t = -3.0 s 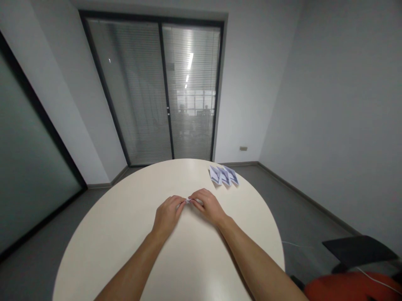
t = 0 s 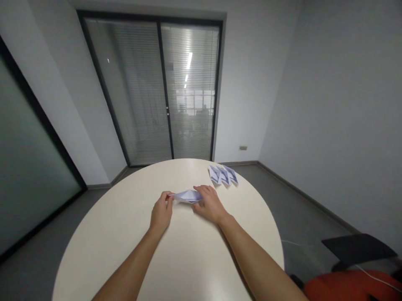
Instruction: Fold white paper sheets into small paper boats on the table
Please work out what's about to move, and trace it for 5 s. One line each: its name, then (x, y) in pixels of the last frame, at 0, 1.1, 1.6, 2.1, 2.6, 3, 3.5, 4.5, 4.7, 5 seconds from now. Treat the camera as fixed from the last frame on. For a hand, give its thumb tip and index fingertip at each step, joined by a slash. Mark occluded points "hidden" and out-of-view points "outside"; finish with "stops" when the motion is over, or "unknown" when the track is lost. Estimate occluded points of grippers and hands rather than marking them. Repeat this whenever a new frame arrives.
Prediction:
white folded paper (origami boat): (188, 197) (187, 206) (187, 206) (187, 206) (186, 206) (186, 206) (185, 206) (185, 200) (184, 198) (182, 201)
left hand: (172, 196)/(174, 195) (179, 209)/(185, 205) (182, 210)/(187, 204) (182, 210)/(187, 204) (182, 210)/(185, 207) (180, 208)/(184, 206) (175, 208)/(178, 203) (174, 207)/(174, 197) stops
right hand: (195, 204)/(193, 188) (191, 210)/(185, 205) (192, 210)/(186, 206) (192, 209)/(189, 206) (192, 210)/(191, 209) (196, 213)/(190, 208) (195, 215)/(187, 209) (195, 206)/(192, 206) (196, 205)/(194, 202) (194, 214)/(186, 204)

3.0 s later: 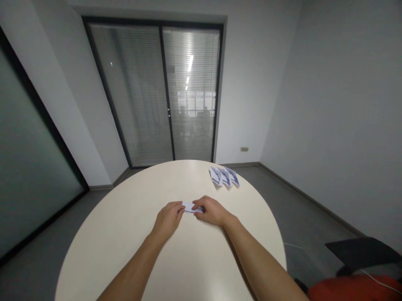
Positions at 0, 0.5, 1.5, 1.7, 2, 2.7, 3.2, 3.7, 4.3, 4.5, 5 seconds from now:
white folded paper (origami boat): (188, 207) (187, 207) (187, 201) (187, 200) (184, 202) (180, 195) (199, 184) (204, 182) (204, 180) (204, 179) (206, 177)
left hand: (182, 210)/(186, 208) (177, 210)/(180, 205) (177, 209)/(176, 199) (177, 209)/(176, 202) (177, 209)/(177, 200) (176, 209)/(177, 201) (175, 210)/(176, 202) (175, 210)/(175, 202) (174, 210)/(175, 202) (175, 211)/(175, 202) (181, 212)/(178, 204)
right hand: (198, 214)/(192, 210) (197, 216)/(189, 210) (197, 208)/(194, 207) (198, 206)/(196, 204) (196, 215)/(189, 206) (196, 203)/(193, 204) (207, 196)/(203, 198) (208, 194)/(207, 198) (207, 195)/(207, 198) (207, 196)/(206, 195) (205, 198)/(203, 187)

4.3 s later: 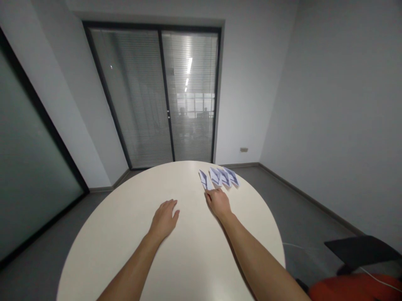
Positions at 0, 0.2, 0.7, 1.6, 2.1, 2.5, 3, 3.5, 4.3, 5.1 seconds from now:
white folded paper (origami boat): (204, 181) (204, 179) (206, 178) (206, 178) (206, 178) (206, 178) (206, 178) (202, 180) (198, 184) (187, 198)
right hand: (207, 195)/(207, 198) (207, 195)/(206, 194) (205, 198)/(203, 187) (191, 214)/(192, 199) unknown

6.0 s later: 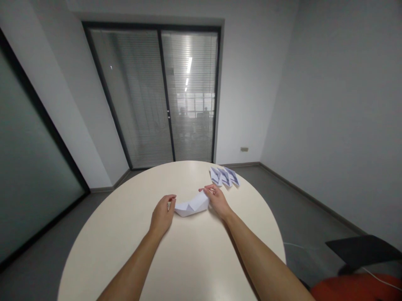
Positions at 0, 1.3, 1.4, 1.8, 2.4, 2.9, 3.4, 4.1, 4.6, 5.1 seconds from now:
white folded paper (origami boat): (192, 206) (191, 202) (190, 200) (187, 213) (182, 211) (181, 199) (181, 201) (178, 198) (180, 198) (181, 198)
left hand: (174, 200)/(176, 197) (172, 195)/(176, 197) (170, 194)/(173, 197) (163, 192)/(165, 195) (158, 191)/(162, 190) (182, 198)/(177, 190) (178, 204)/(177, 195) (172, 205)/(172, 197) (173, 202)/(173, 195) (171, 196)/(172, 194)
right hand: (204, 188)/(204, 189) (209, 185)/(206, 184) (209, 185)/(206, 185) (205, 189)/(201, 200) (189, 219)/(182, 209) (196, 213)/(185, 192) (193, 212)/(190, 203) (203, 189)/(203, 191) (204, 189)/(199, 191) (197, 196)/(198, 197)

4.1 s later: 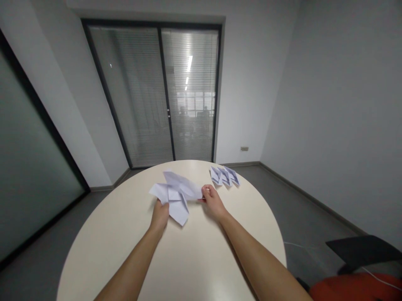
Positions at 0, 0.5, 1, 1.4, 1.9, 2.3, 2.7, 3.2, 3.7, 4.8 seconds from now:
white folded paper (origami boat): (177, 196) (179, 196) (180, 197) (180, 199) (184, 200) (183, 205) (184, 199) (180, 209) (180, 209) (180, 214)
white folded paper (origami boat): (216, 176) (216, 176) (216, 176) (216, 176) (216, 176) (216, 176) (216, 176) (216, 176) (208, 181) (183, 197)
left hand: (170, 204)/(171, 196) (171, 201)/(171, 194) (170, 195)/(171, 193) (170, 195)/(172, 191) (176, 197)/(177, 194) (172, 197)/(176, 190) (165, 194)/(167, 192) (161, 201)/(154, 186) (174, 216)/(181, 206) (168, 195)/(170, 200)
right hand: (202, 188)/(202, 190) (203, 188)/(198, 190) (196, 195)/(196, 196) (195, 198)/(196, 196) (199, 189)/(195, 189) (197, 194)/(195, 186) (209, 187)/(209, 181) (214, 191)/(216, 182) (219, 186)/(216, 184) (201, 190)/(199, 190)

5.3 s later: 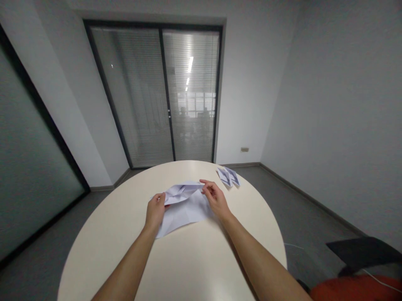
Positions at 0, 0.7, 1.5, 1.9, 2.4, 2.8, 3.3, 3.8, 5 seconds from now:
white folded paper (origami boat): (183, 194) (184, 195) (186, 193) (188, 197) (190, 201) (188, 201) (191, 196) (189, 200) (188, 215)
left hand: (166, 192)/(168, 196) (170, 194)/(172, 199) (169, 194)/(171, 195) (174, 195)/(175, 196) (177, 197)/(174, 191) (176, 198)/(173, 191) (174, 196)/(175, 192) (173, 196)/(174, 193) (169, 193)/(167, 189)
right hand: (204, 188)/(204, 190) (203, 189)/(201, 193) (205, 192)/(200, 187) (206, 191)/(202, 191) (206, 186)/(209, 189) (209, 182)/(209, 185) (213, 184)/(214, 177) (197, 197)/(197, 191) (198, 195)/(196, 197)

